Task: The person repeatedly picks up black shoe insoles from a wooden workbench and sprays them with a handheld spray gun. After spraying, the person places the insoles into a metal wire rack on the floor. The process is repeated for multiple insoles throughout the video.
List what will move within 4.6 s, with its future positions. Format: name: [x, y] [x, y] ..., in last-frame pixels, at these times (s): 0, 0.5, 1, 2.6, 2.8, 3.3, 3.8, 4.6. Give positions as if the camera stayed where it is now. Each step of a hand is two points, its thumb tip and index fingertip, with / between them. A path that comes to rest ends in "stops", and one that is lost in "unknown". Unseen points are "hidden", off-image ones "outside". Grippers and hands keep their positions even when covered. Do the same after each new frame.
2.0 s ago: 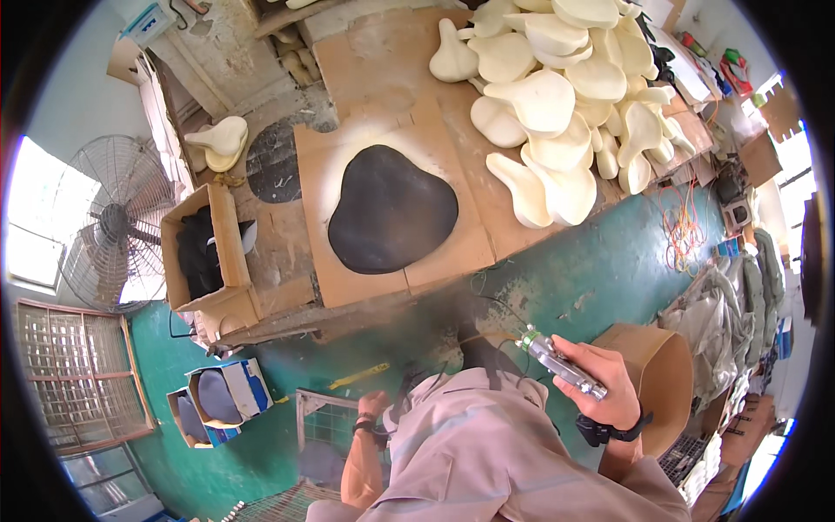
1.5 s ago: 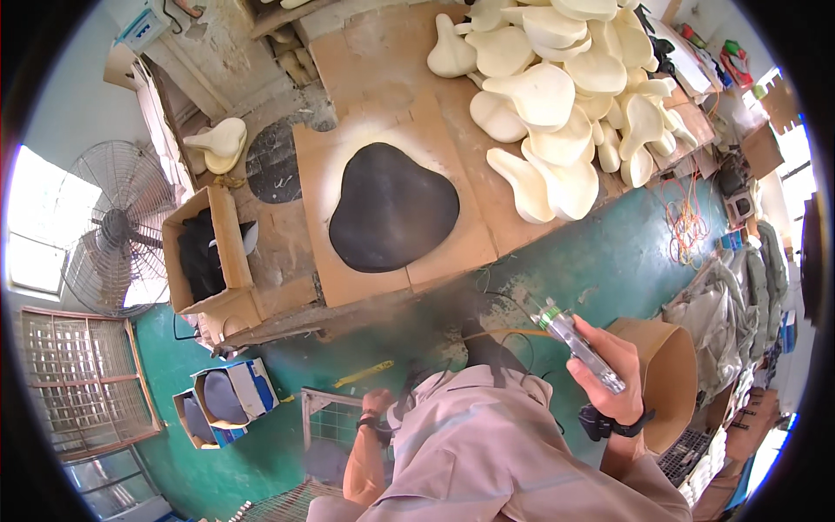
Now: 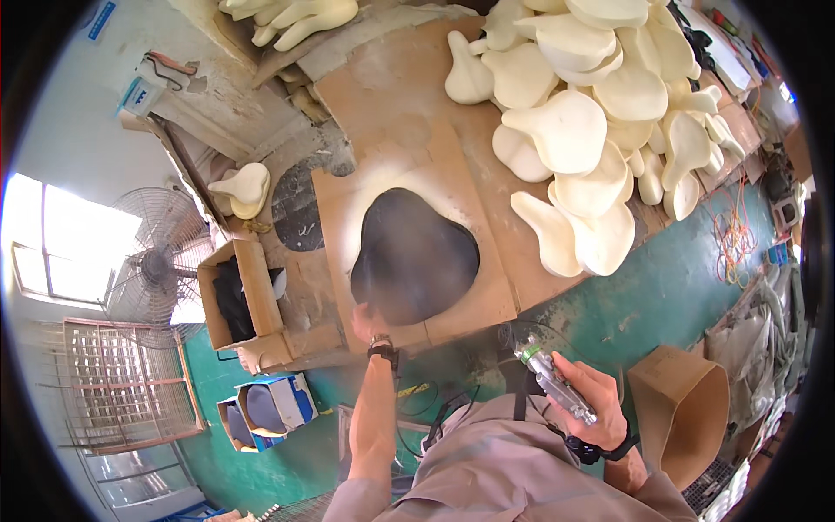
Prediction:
metal spray gun: [553, 380] [551, 361] [506, 399] [463, 475] [466, 480] hidden hidden [550, 474]
black saddle-shaped fabric piece: [412, 258] [409, 259] [329, 402] [536, 469] [527, 453] [527, 453] hidden hidden
left hand: [372, 312]/[363, 308] [362, 294]/[369, 292] [320, 446]/[311, 426] [545, 470]/[546, 469] [508, 428]/[512, 424] outside [456, 490]/[453, 487] [395, 419]/[391, 412]
right hand: [557, 406]/[556, 355] [556, 381]/[551, 336] [513, 410]/[488, 385] [468, 476]/[454, 474] [473, 482]/[458, 477] [470, 502]/[455, 506] [466, 473]/[446, 467] [540, 481]/[553, 455]

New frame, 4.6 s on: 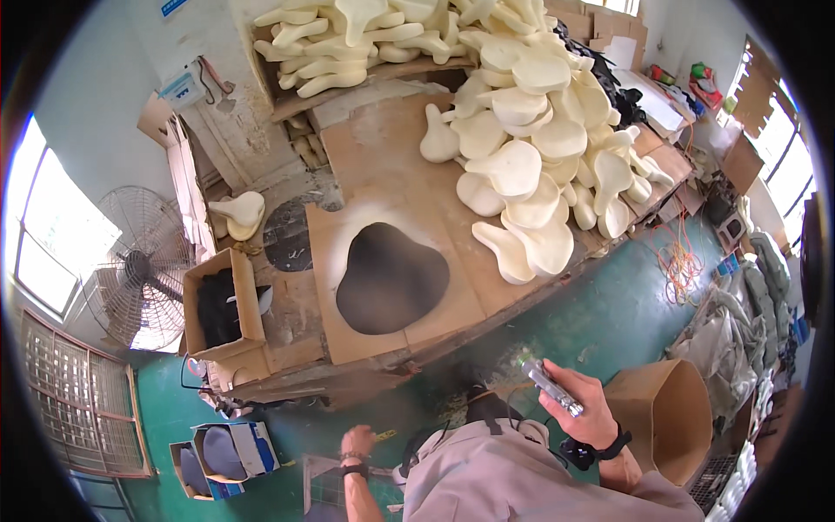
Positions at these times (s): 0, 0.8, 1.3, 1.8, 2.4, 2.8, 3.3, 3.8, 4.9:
metal spray gun: [551, 388] [538, 376] [567, 345] [512, 341] [538, 345] [533, 352] [546, 319] [546, 329] [563, 345]
left hand: [375, 435]/[370, 430] [391, 459]/[390, 456] [389, 451]/[390, 451] [395, 461]/[393, 460] [392, 452]/[392, 452] [394, 452]/[394, 452] [396, 450]/[399, 453] [396, 449]/[396, 447] [355, 343]/[348, 335]
right hand: [544, 402]/[547, 363] [542, 392]/[532, 357] [562, 360]/[562, 330] [517, 358]/[506, 322] [542, 360]/[529, 324] [537, 364]/[523, 328] [544, 336]/[541, 299] [546, 350]/[539, 310] [567, 361]/[555, 324]

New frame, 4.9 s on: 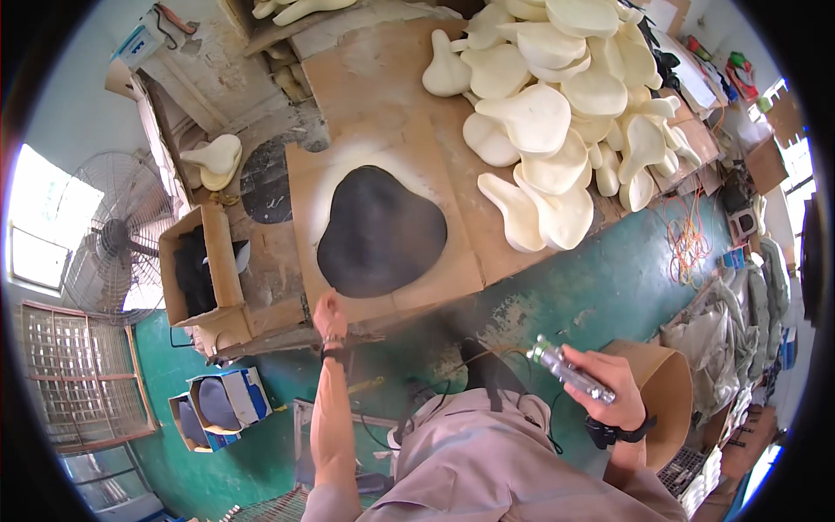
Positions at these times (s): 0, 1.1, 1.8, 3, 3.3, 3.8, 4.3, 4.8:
metal spray gun: [570, 372] [547, 319] [471, 346] [418, 417] [410, 431] [407, 420] [480, 362] [527, 401]
black saddle-shaped fabric piece: [380, 235] [385, 228] [260, 395] [427, 463] [430, 452] [430, 452] hidden hidden
left hand: [340, 302]/[332, 293] [341, 262]/[341, 262] [286, 434]/[270, 410] [454, 463]/[451, 460] [436, 428]/[437, 429] [353, 442]/[333, 440] [269, 432]/[298, 361] [280, 380]/[336, 322]
right hand: [570, 388]/[566, 346] [556, 344]/[549, 292] [484, 357]/[454, 333] [425, 418]/[409, 415] [420, 430]/[399, 430] [424, 419]/[385, 416] [488, 376]/[468, 344] [522, 415]/[527, 377]

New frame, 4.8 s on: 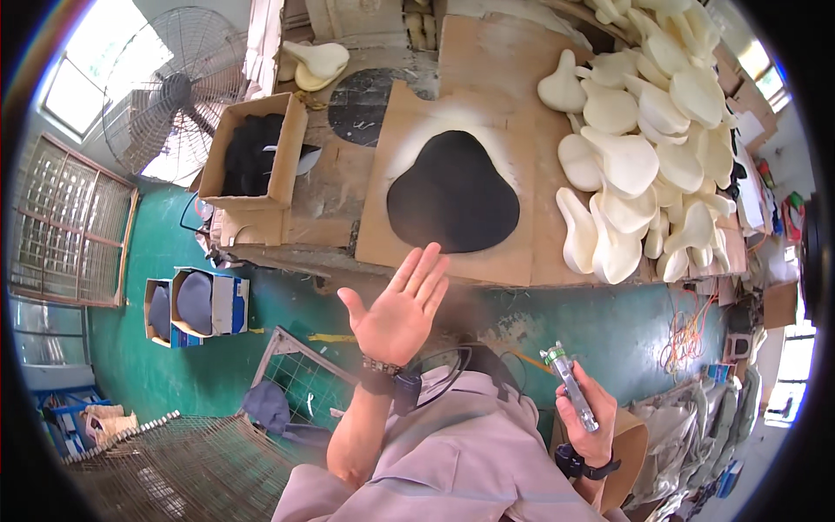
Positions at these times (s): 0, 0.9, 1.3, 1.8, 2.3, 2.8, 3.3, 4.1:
metal spray gun: [570, 386] [575, 353] [577, 368] [613, 356] [587, 328] [574, 344] [593, 351] [600, 361]
left hand: [338, 285]/[422, 249] [366, 388]/[361, 385] [359, 360]/[360, 365] [364, 354]/[366, 351] [363, 365]/[362, 360] [366, 363]/[364, 358] [368, 364]/[365, 360] [369, 372]/[368, 363]
right hand: [561, 398]/[576, 364] [568, 373]/[578, 326] [571, 385]/[578, 344] [605, 367]/[615, 339] [579, 346]/[591, 307] [570, 364]/[580, 316] [588, 366]/[599, 325] [591, 378]/[604, 338]

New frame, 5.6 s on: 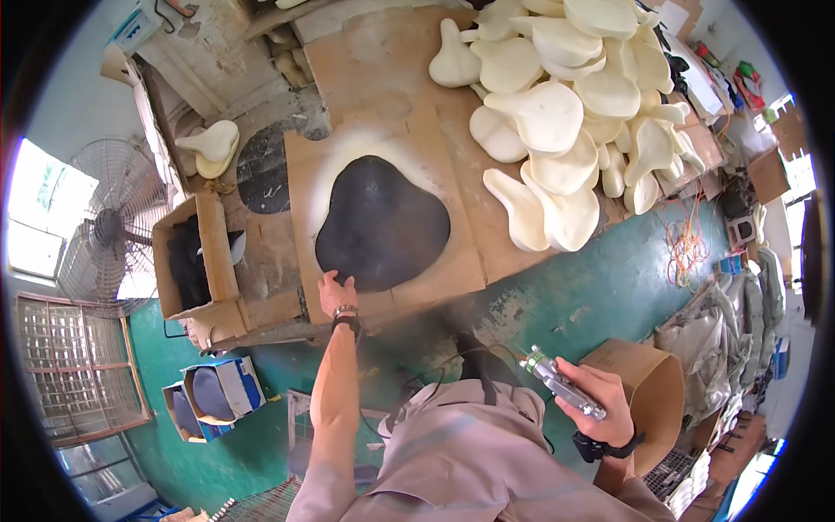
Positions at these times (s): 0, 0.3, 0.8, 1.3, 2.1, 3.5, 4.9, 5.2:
metal spray gun: [561, 384] [545, 363] [510, 341] [457, 351] [379, 428] [473, 358] [519, 385] [509, 403]
black saddle-shaped fabric piece: [381, 227] [381, 226] [359, 204] [252, 413] [350, 482] hidden hidden hidden
left hand: [348, 280]/[336, 275] [344, 275]/[334, 272] [285, 247]/[292, 231] [302, 436]/[291, 425] [377, 482]/[376, 478] [358, 410]/[356, 405] [371, 321]/[374, 314] [350, 376]/[349, 373]
right hand: [560, 396]/[563, 357] [544, 380]/[549, 339] [527, 358]/[506, 315] [476, 357]/[437, 342] [389, 433]/[369, 422] [484, 373]/[459, 339] [522, 404]/[519, 359] [529, 422]/[506, 380]

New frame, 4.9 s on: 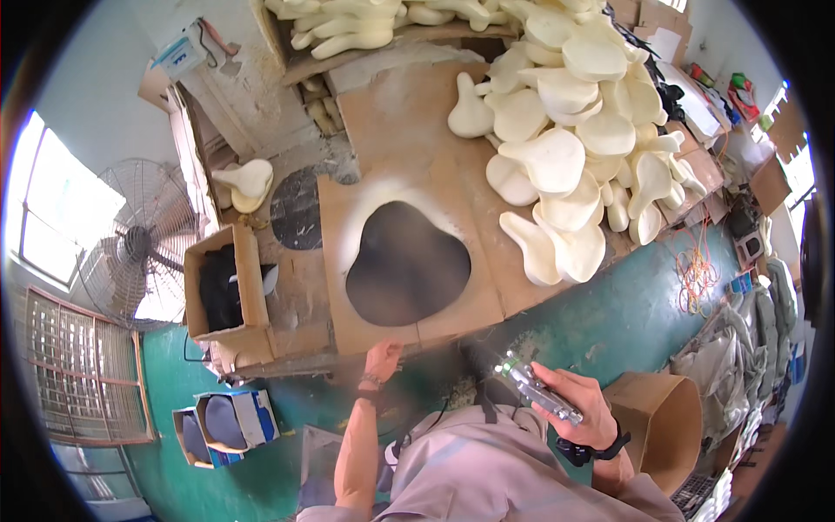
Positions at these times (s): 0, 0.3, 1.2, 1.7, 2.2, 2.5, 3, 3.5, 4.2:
metal spray gun: [538, 389] [530, 409] [553, 355] [563, 378] [546, 379] [555, 370] [557, 382] [552, 362] [557, 385]
left hand: [395, 354]/[399, 348] [371, 409]/[371, 407] [380, 424]/[380, 420] [390, 442]/[389, 438] [382, 427]/[380, 424] [390, 442]/[388, 438] [388, 432]/[386, 428] [389, 434]/[387, 430] [353, 331]/[349, 326]
right hand: [541, 408]/[537, 364] [549, 427]/[526, 386] [548, 372]/[552, 333] [561, 392]/[560, 358] [547, 394]/[544, 356] [548, 389]/[549, 350] [556, 397]/[553, 355] [549, 379]/[549, 336] [551, 407]/[551, 368]

